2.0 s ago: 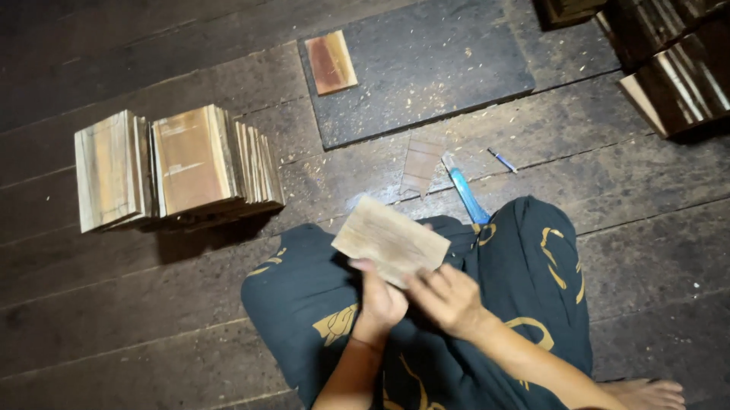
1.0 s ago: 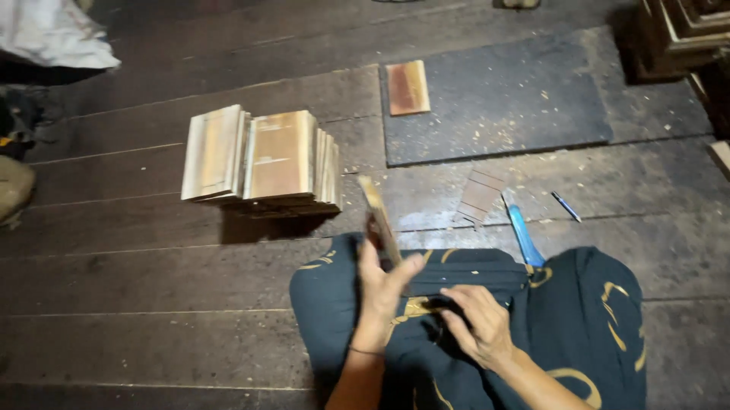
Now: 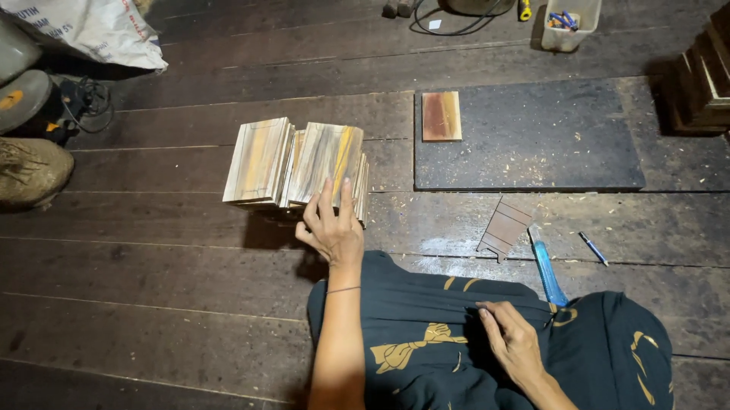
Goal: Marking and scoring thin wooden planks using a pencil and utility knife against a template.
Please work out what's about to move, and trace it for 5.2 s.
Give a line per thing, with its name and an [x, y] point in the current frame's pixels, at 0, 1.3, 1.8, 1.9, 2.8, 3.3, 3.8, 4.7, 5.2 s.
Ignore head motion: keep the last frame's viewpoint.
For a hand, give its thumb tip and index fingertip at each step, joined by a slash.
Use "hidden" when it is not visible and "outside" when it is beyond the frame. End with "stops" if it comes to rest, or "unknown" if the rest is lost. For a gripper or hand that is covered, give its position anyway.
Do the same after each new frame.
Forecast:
large pale plank with yellow streak: [325, 165] [302, 136] [330, 162] stops
small reddish-brown plank: [441, 116] [441, 116] [441, 116] [441, 116] [441, 116] [441, 116] [441, 116] [453, 170] [452, 191]
short blue pencil: hidden hidden hidden hidden hidden hidden hidden [476, 221] [473, 252]
left hand: [346, 201]/[347, 180] [268, 176]/[268, 163] [353, 204]/[347, 185] [355, 202]/[347, 182] [367, 152]/[360, 120] [429, 207]/[434, 193] [440, 226]/[441, 214] [426, 207]/[431, 204] [438, 200]/[434, 189]
right hand: [483, 316]/[480, 306] [483, 312]/[481, 305] [480, 313]/[478, 305] [479, 314]/[478, 306] [478, 318]/[478, 311] [487, 311]/[485, 306] [456, 176]/[475, 166] [488, 183]/[477, 192] [500, 212]/[480, 231]

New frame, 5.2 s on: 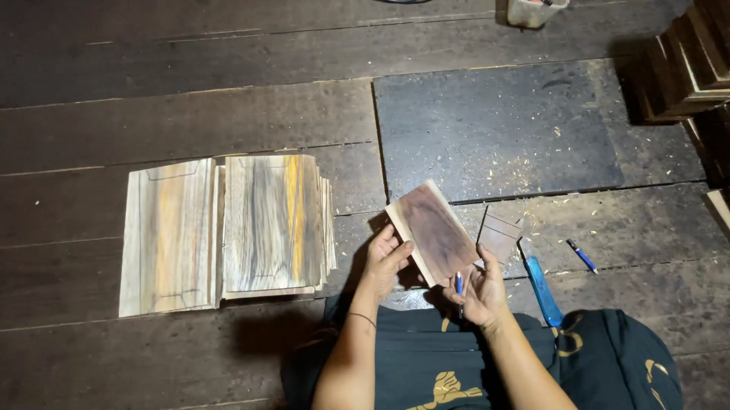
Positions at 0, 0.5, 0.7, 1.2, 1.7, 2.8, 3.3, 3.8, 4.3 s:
small reddish-brown plank: [432, 232] [436, 236] [427, 257] [435, 262] [473, 257] [446, 249] [441, 251] stops
left hand: [416, 241]/[404, 221] [400, 238]/[413, 218] [362, 234]/[410, 214] [403, 246]/[419, 227] [446, 282]/[428, 259] [426, 254]/[411, 232] [427, 263]/[417, 238] [429, 284]/[406, 245] [438, 301]/[424, 245]
right hand: [482, 240]/[463, 265] [449, 258]/[452, 247] [450, 277]/[452, 258] [458, 277]/[481, 251] [509, 241]/[497, 240] [460, 268]/[450, 271] [458, 266]/[449, 263] [450, 272]/[457, 261] [470, 263]/[502, 245]

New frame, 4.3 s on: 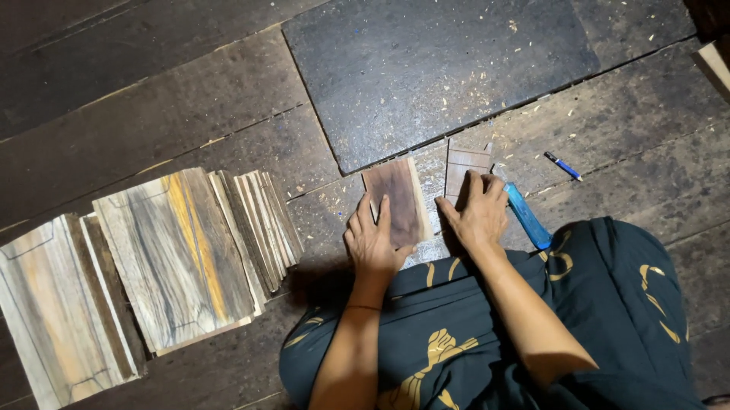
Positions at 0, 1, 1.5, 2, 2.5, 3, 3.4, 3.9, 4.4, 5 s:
small reddish-brown plank: [397, 203] [377, 202] [377, 204] [385, 207] [395, 210] [395, 211] [395, 207] [404, 202] [401, 205] [392, 208]
left hand: [415, 251]/[386, 197] [362, 210]/[381, 202] [332, 209]/[376, 199] [343, 206]/[382, 198] [398, 223]/[381, 207] [388, 224]/[372, 201] [401, 225]/[385, 196] [384, 216]/[358, 187] [383, 220]/[366, 195] [379, 223]/[361, 200]
right hand: [440, 202]/[472, 173] [373, 257]/[383, 233] [411, 247]/[395, 217] [442, 230]/[423, 209] [417, 222]/[419, 206] [416, 227]/[424, 205] [391, 246]/[414, 208] [429, 227]/[426, 209] [422, 227]/[419, 216] [415, 230]/[425, 212]

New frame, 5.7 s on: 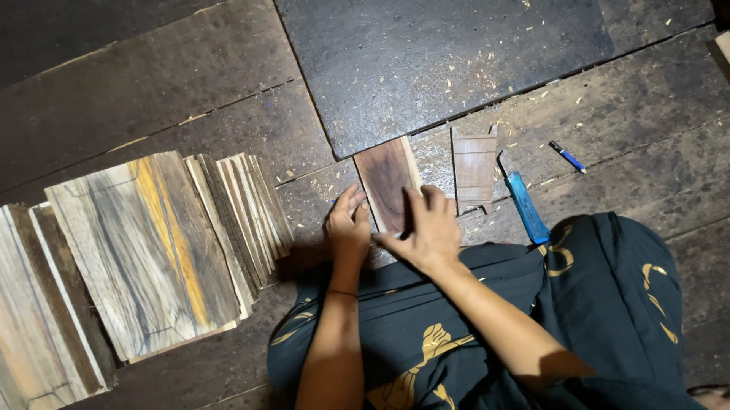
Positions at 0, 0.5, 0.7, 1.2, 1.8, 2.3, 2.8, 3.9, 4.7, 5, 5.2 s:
small reddish-brown plank: [390, 186] [398, 184] [403, 186] [393, 190] [392, 189] [395, 187] [394, 189] [375, 198] [386, 196] [383, 192] [384, 190]
left hand: [364, 207]/[358, 186] [379, 206]/[372, 181] [362, 204]/[356, 178] [407, 250]/[386, 188] [401, 244]/[381, 189] [405, 246]/[375, 185] [407, 240]/[374, 185] [339, 188]/[373, 180] [389, 212]/[357, 182] [401, 246]/[364, 182] [403, 244]/[363, 183]
right hand: [377, 235]/[405, 186] [405, 232]/[406, 201] [437, 214]/[430, 197] [431, 215]/[428, 202] [448, 201]/[481, 171] [456, 200]/[484, 173] [451, 198]/[478, 172] [380, 244]/[383, 226] [417, 214]/[423, 206] [451, 198]/[467, 181] [453, 200]/[483, 175]

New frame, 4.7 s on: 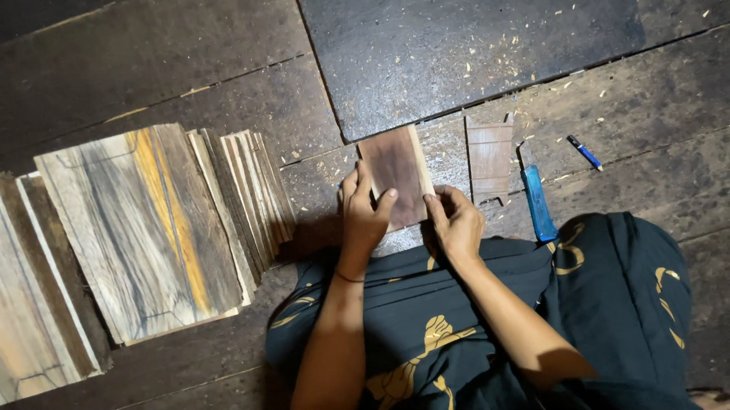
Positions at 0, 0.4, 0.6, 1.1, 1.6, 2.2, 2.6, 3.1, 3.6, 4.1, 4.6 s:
notched brown template: [489, 159] [489, 159] [486, 150] [398, 185] [394, 182] [394, 177] [393, 179] [388, 186] stops
blue utility knife: [537, 198] [537, 198] [537, 198] [537, 198] [537, 198] [537, 198] [537, 198] [537, 198] [537, 198] [490, 163] hidden
short blue pencil: hidden hidden hidden hidden hidden hidden hidden [456, 210] [449, 243] [440, 283] [472, 343]
left hand: [399, 195]/[366, 162] [408, 231]/[375, 162] [410, 229]/[374, 162] [377, 189]/[359, 161] [382, 196]/[369, 163] [391, 200]/[369, 161] [393, 202]/[369, 161] [439, 226]/[433, 200] [449, 256]/[459, 232] [439, 291]/[436, 266] [478, 364]/[470, 321]
right hand: [427, 199]/[434, 191] [464, 184]/[483, 168] [465, 186]/[500, 162] [397, 219]/[423, 181] [406, 219]/[423, 195] [403, 213]/[418, 184] [411, 208]/[425, 182] [492, 175]/[485, 164] [473, 206]/[457, 195] [484, 176]/[500, 153] [538, 353]/[524, 308]

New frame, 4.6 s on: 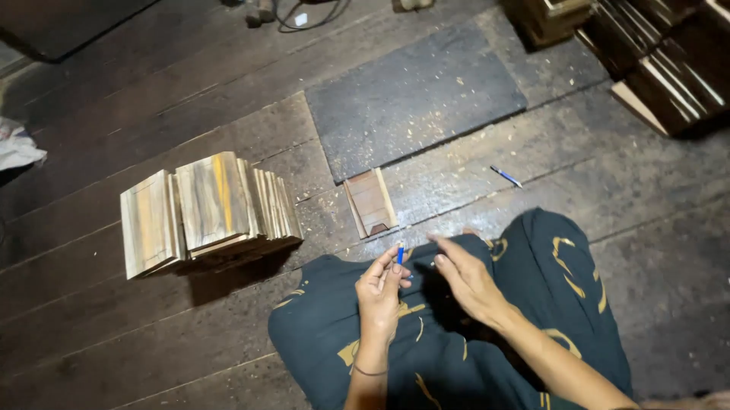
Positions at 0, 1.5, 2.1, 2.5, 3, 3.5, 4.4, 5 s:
blue utility knife: hidden [470, 280] [461, 281] [456, 280] [463, 267] [470, 263] [475, 262] [456, 273]
short blue pencil: [399, 257] [415, 270] [423, 276] [424, 277] [423, 276] [427, 276] [431, 275] [421, 267]
left hand: [400, 266]/[399, 247] [410, 286]/[412, 271] [420, 289]/[427, 279] [421, 290]/[428, 277] [418, 287]/[427, 276] [421, 285]/[431, 280] [433, 290]/[438, 275] [423, 285]/[423, 260]
right hand: [442, 262]/[432, 237] [432, 283]/[422, 250] [434, 288]/[421, 258] [435, 288]/[422, 260] [435, 277]/[421, 251] [439, 274]/[424, 249] [441, 271]/[429, 249] [434, 280]/[424, 246]

